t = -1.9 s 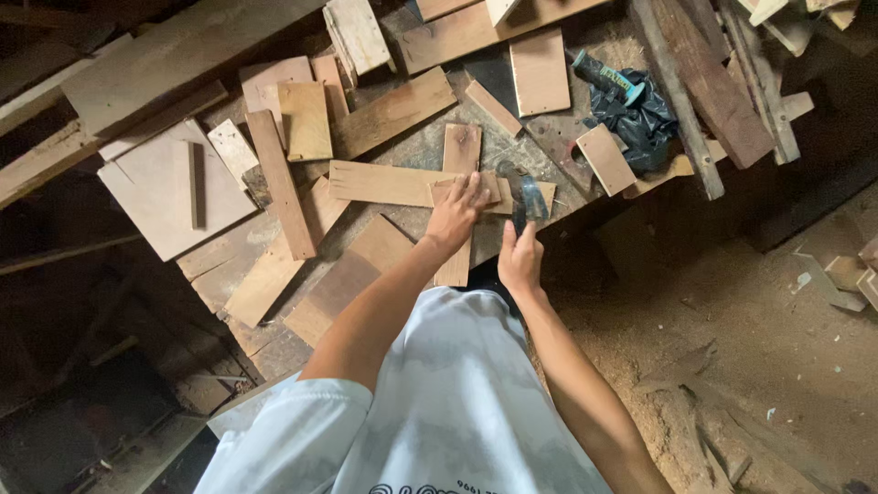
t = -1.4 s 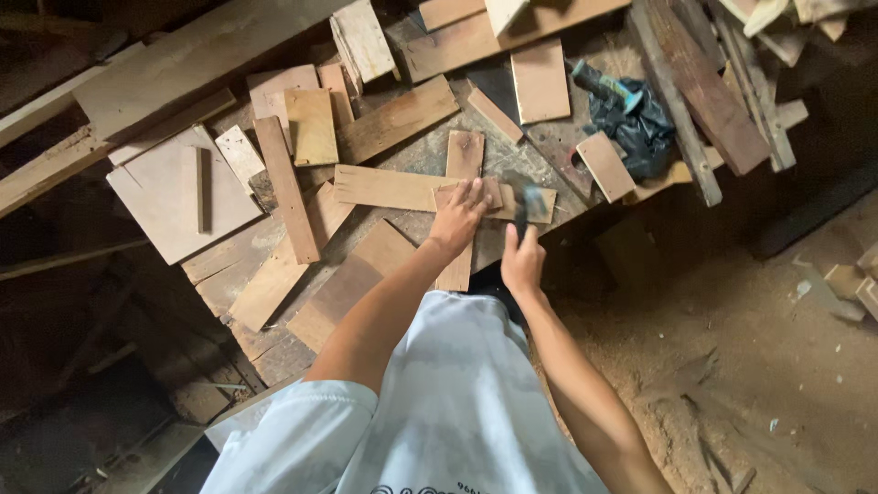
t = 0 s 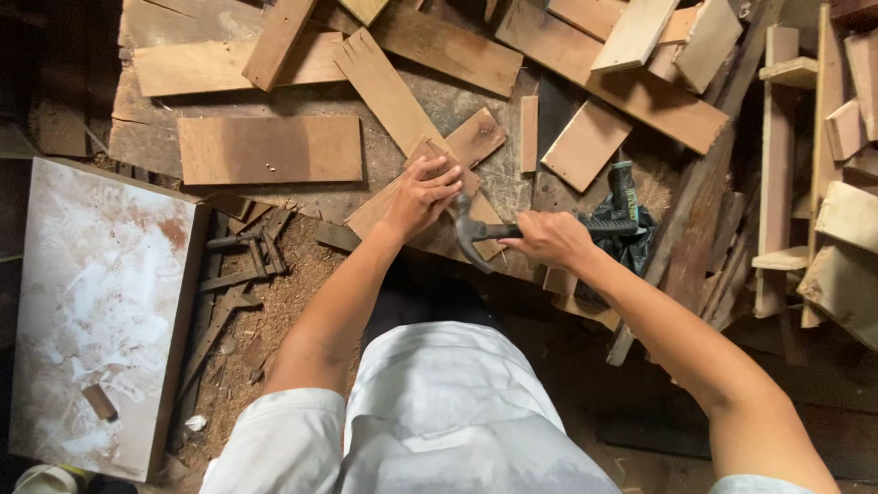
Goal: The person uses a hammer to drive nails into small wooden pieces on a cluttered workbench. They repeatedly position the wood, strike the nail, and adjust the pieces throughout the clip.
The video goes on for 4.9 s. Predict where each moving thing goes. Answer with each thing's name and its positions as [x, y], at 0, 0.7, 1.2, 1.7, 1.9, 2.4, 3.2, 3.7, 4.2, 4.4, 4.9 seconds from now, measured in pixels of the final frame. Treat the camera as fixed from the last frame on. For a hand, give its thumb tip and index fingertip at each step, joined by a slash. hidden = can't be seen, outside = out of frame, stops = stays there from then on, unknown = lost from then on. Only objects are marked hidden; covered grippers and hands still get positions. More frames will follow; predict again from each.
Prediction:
claw hammer with black handle: [519, 231] [517, 235] [517, 260] [490, 243] [492, 240] [495, 251] [495, 253] [493, 249] [500, 258] [495, 250] [514, 257]
small wooden block with nails: [442, 169] [443, 177] [450, 171] [448, 184] [452, 185] [457, 190] stops
left hand: [453, 196]/[460, 186] [448, 202]/[457, 188] [449, 202]/[460, 181] [450, 214]/[472, 188] [449, 210]/[472, 188] [453, 211]/[479, 192] [450, 218]/[477, 199] [459, 229]/[477, 202] stops
right hand: [502, 238]/[533, 229] [495, 241]/[525, 234] [501, 259]/[511, 256] [478, 235]/[491, 235] [478, 235]/[494, 233] [488, 243]/[503, 237] [488, 249]/[493, 257] [484, 248]/[493, 253] [493, 246]/[508, 245] [489, 246]/[497, 248] [503, 252]/[505, 253]

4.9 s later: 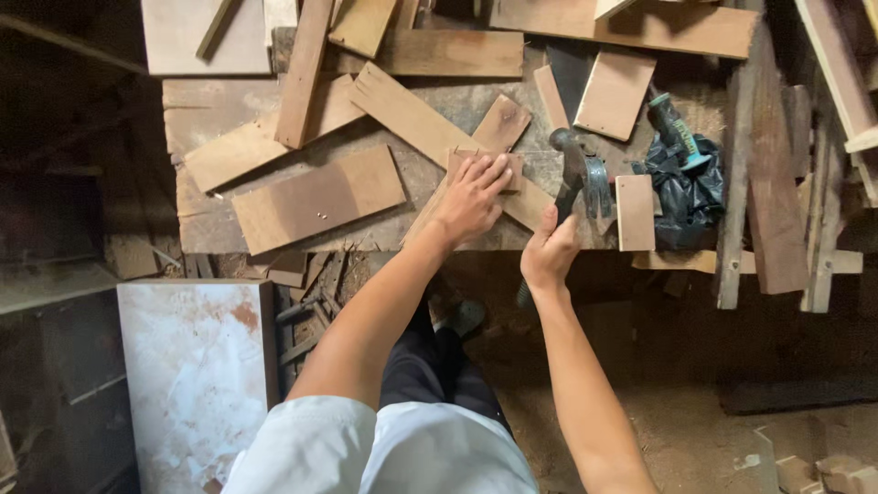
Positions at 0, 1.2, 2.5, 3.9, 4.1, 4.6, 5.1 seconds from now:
claw hammer with black handle: [561, 209] [541, 209] [582, 237] [546, 229] [544, 245] [505, 246] [478, 235]
small wooden block with nails: [484, 170] [486, 169] [475, 170] [466, 166] [470, 170] [473, 179] [468, 189]
left hand: [497, 206]/[507, 169] [492, 210]/[507, 174] [510, 202]/[505, 173] [495, 204]/[490, 180] [482, 202]/[491, 178] [457, 212]/[484, 187] [449, 214]/[480, 200]
right hand: [547, 204]/[550, 210] [534, 204]/[549, 208] [566, 234]/[575, 240] [540, 222]/[537, 236] [531, 235]/[535, 241] [505, 230]/[490, 242] [482, 227]/[479, 235]

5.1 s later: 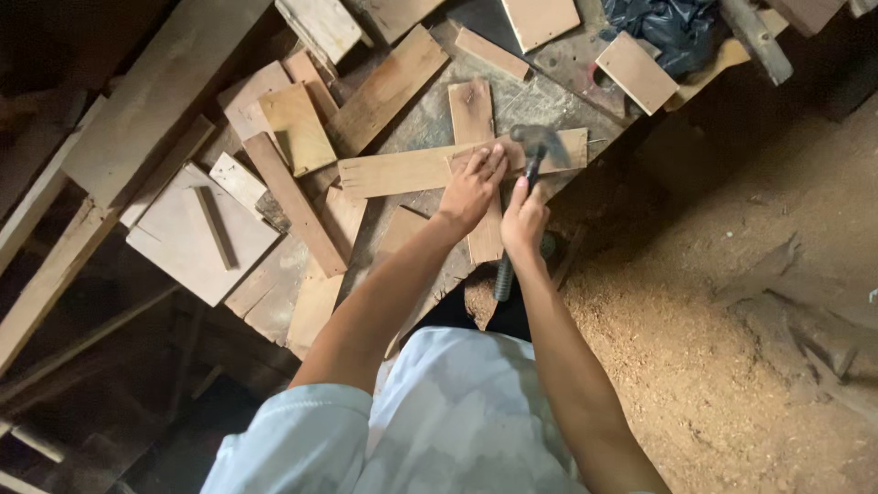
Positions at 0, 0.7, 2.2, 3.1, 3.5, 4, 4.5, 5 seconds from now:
claw hammer with black handle: [527, 189] [520, 197] [585, 170] [585, 153] [592, 166] [553, 133] [535, 103] [528, 35]
small wooden block with nails: [486, 159] [482, 165] [524, 148] [465, 110] [480, 138] [491, 135] [460, 122] [458, 142]
left hand: [487, 191]/[502, 159] [490, 190]/[502, 163] [504, 160]/[520, 136] [482, 113]/[474, 96] [500, 168]/[502, 152] [503, 163]/[506, 146] [477, 137]/[474, 124] [489, 136]/[484, 117]
right hand: [527, 182]/[526, 188] [522, 184]/[519, 193] [545, 153]/[574, 154] [560, 151]/[566, 152] [568, 165]/[577, 163] [527, 151]/[542, 126] [517, 145]/[533, 95] [525, 50]/[529, 17]

